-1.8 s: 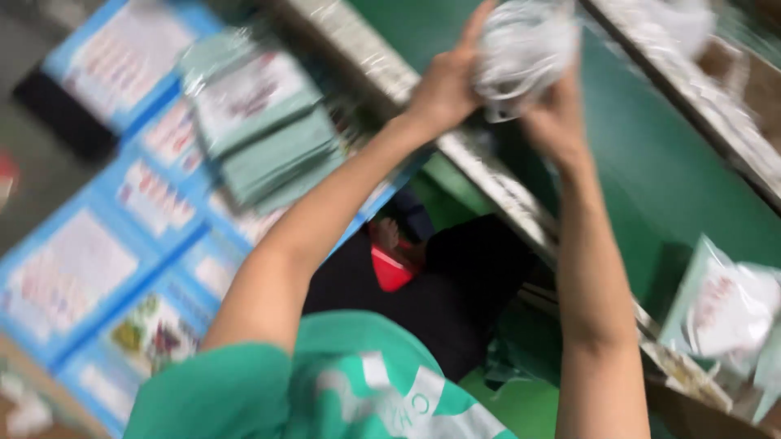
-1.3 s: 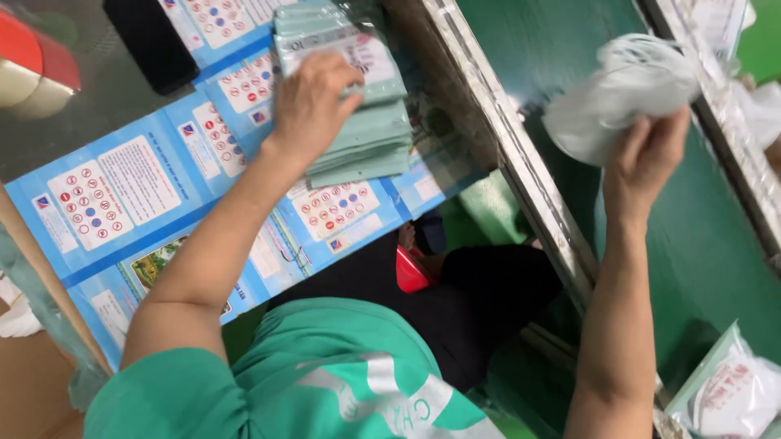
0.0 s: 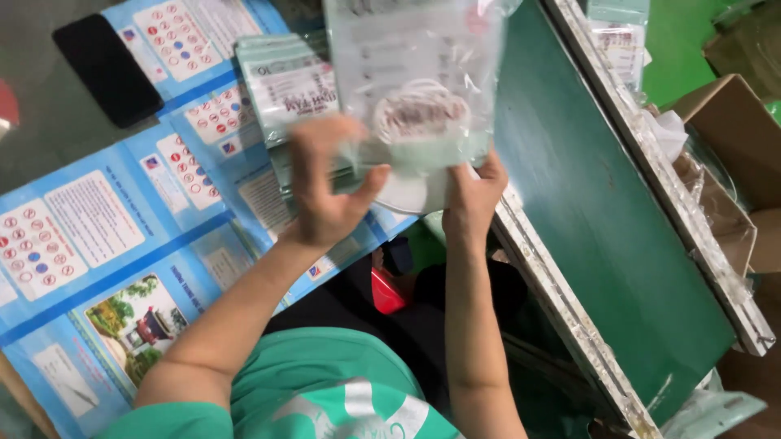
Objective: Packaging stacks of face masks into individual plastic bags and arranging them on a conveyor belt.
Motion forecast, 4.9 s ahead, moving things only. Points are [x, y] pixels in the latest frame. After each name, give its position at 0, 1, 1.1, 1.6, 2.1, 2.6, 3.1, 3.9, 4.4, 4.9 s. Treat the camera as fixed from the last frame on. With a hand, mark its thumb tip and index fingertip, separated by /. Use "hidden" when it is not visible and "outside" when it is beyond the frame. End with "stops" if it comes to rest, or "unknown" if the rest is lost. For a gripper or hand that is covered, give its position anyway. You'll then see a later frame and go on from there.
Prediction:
stack of white face masks: [419, 144] [447, 186] [447, 198] [447, 265] [453, 277] hidden hidden hidden hidden hidden
green and clear mask bag: [415, 79] [469, 195] [476, 219] [462, 254] [468, 270] hidden hidden hidden hidden hidden
stack of empty green mask bags: [293, 104] [293, 104] [293, 104] [293, 104] [293, 104] [293, 104] [320, 108] [325, 120] [309, 117] [305, 150]
left hand: [387, 161]/[353, 130] [456, 238]/[471, 214] [459, 233]/[480, 203] [395, 199]/[394, 199] [446, 247]/[448, 240] [295, 98]/[278, 57] [250, 105]/[242, 87] [279, 142]/[270, 121] [272, 122]/[277, 113] [265, 172]/[282, 165]
right hand: [445, 150]/[453, 131] [474, 234]/[492, 208] [461, 247]/[477, 220] [520, 244]/[519, 243] [478, 261]/[482, 260] [669, 262]/[669, 251] [390, 115]/[386, 87] [371, 150]/[391, 113] [379, 157]/[395, 114] [327, 118]/[327, 104]

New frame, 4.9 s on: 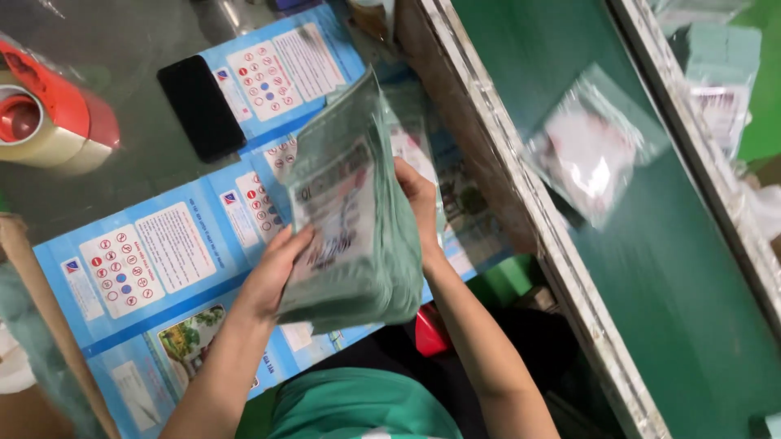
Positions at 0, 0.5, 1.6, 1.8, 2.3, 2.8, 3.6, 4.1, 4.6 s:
stack of empty green mask bags: [348, 213] [334, 290] [364, 179] [361, 164] [386, 190] stops
filled bag of masks: [594, 146] [594, 146] [594, 146] [594, 146] [594, 146] [740, 393] [765, 411] stops
stack of white face masks: outside outside hidden hidden hidden outside [625, 192] [669, 199] [650, 209]
left hand: [308, 227]/[324, 218] [296, 289]/[314, 276] [328, 169]/[320, 146] [309, 149]/[299, 136] [415, 97]/[396, 37] [505, 6]/outside [563, 244]/[623, 185] [639, 219]/[709, 177] [623, 251]/[666, 166]
right hand: [372, 184]/[373, 169] outside [415, 151]/[415, 145] [421, 129]/[413, 121] [504, 200]/[515, 159] [674, 354]/[685, 341] [634, 210]/[650, 186] [625, 224]/[751, 184] [610, 234]/[722, 196]

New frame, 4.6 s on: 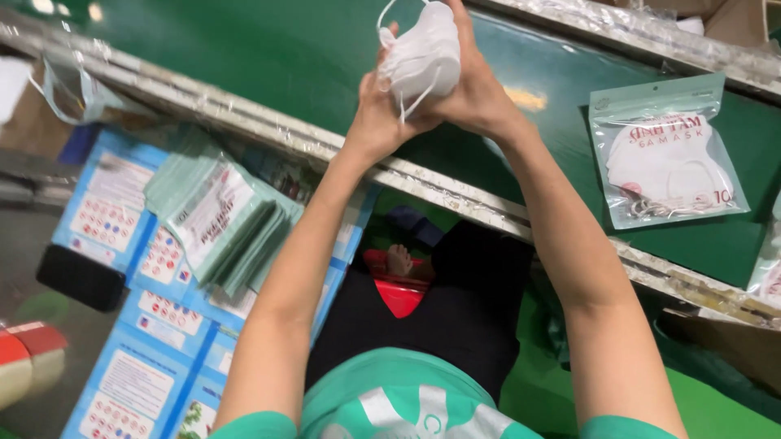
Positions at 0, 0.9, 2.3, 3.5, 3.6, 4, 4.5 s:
stack of white face masks: [422, 57] [456, 43] [256, 225] [292, 252] [300, 260] [332, 292] [348, 312]
green and clear mask bag: [207, 205] [216, 216] [197, 191] [305, 241] [322, 260] [317, 266] [337, 284]
left hand: [443, 109]/[386, 15] [244, 248]/[233, 241] [237, 265]/[223, 267] [270, 273]/[245, 245] [300, 278]/[298, 255] [243, 259]/[259, 249] [289, 266]/[298, 258]
right hand: [407, 108]/outside [482, 44]/[476, 45] [272, 202]/[268, 176] [333, 264]/[340, 238] [320, 284]/[319, 262] [369, 233]/[368, 227] [367, 244]/[365, 236]

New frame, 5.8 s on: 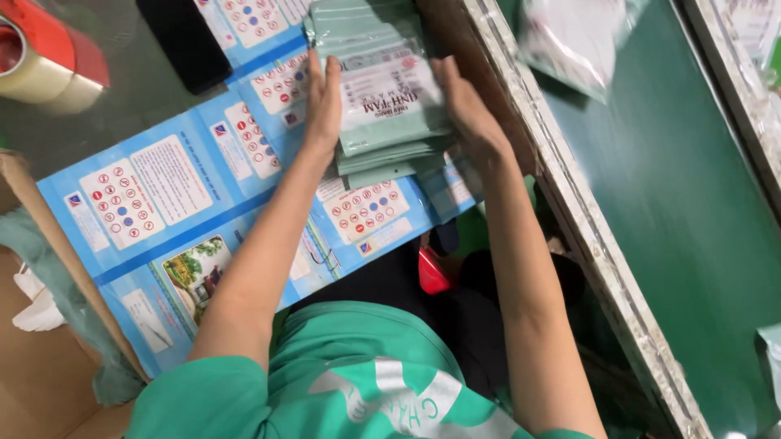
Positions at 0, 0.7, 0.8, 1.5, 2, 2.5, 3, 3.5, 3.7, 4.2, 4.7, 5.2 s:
stack of empty green mask bags: [381, 91] [369, 77] [402, 75] stops
filled bag of masks: [576, 37] [576, 37] [576, 37] [768, 347] [768, 364] stops
stack of white face masks: hidden hidden hidden hidden [676, 100] [702, 103] [699, 109] [693, 116] [694, 119] [718, 109] [676, 118] [450, 131]
green and clear mask bag: hidden hidden hidden hidden [418, 60] [418, 60] [418, 60] [418, 60] [418, 60] [418, 60] [393, 69] [406, 70]
left hand: [328, 61]/[306, 49] [302, 47]/[275, 30] [334, 26]/outside unknown
right hand: [449, 62]/[434, 64] [439, 47]/[440, 10] [480, 68]/[487, 15] [742, 284]/[749, 300] [640, 143]/[691, 106] [667, 142]/outside [643, 144]/[775, 81] [653, 142]/[768, 86] [639, 147]/[750, 86] [739, 118]/[743, 97] [696, 125]/[696, 100] [469, 128]/[468, 120]

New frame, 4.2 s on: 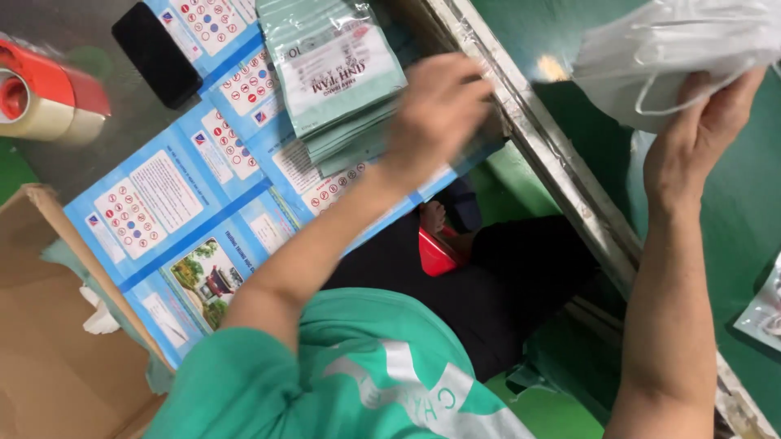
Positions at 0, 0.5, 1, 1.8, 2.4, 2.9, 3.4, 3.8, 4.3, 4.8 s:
stack of white face masks: [671, 59] [637, 72] [390, 124] [405, 124] [437, 132] [431, 108] [466, 163] [508, 230] [499, 254] [481, 246]
green and clear mask bag: [332, 63] [331, 74] [326, 75] [385, 55] [423, 58] [441, 96] [516, 222] [553, 230] [520, 249] [498, 240]
left hand: [483, 103]/[497, 74] [355, 122]/[361, 116] [350, 95]/[350, 100] [385, 127]/[374, 100] [405, 133]/[403, 101] [442, 209]/[444, 192] [469, 201]/[483, 183] [401, 165]/[399, 137] [430, 189]/[433, 189] [471, 219]/[479, 210]
right hand: [696, 65]/[697, 40] [640, 80]/[639, 52] [404, 120]/[404, 112] [441, 142]/[442, 115] [441, 176]/[442, 145] [474, 170]/[464, 147] [475, 229]/[487, 214] [557, 225]/[594, 207] [550, 220]/[547, 221] [503, 233]/[512, 231]

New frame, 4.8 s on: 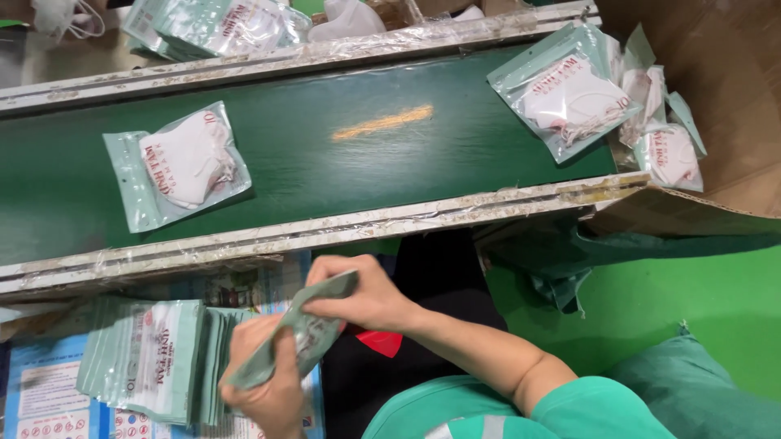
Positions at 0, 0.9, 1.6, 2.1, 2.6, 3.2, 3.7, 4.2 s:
filled bag of masks: [565, 91] [565, 91] [664, 123] hidden hidden hidden hidden hidden
stack of white face masks: [307, 335] [597, 64] [687, 59] hidden hidden hidden hidden hidden
green and clear mask bag: [297, 329] [593, 66] [684, 64] hidden hidden hidden hidden hidden
filled bag of masks: [177, 165] [177, 165] [305, 148] [327, 139] [413, 134] [426, 117] stops
stack of white face masks: hidden hidden hidden hidden hidden [102, 167] [253, 164] [237, 136]
left hand: [290, 327]/[286, 316] [341, 178]/[334, 161] [336, 182]/[332, 165] [191, 140]/[141, 117] unknown
right hand: [313, 309]/[316, 301] [334, 131]/[327, 107] [560, 82]/[600, 50] [282, 193]/[252, 168] [325, 121]/[341, 117] [271, 153]/[265, 137] [280, 169]/[284, 113] [287, 139]/[281, 50]

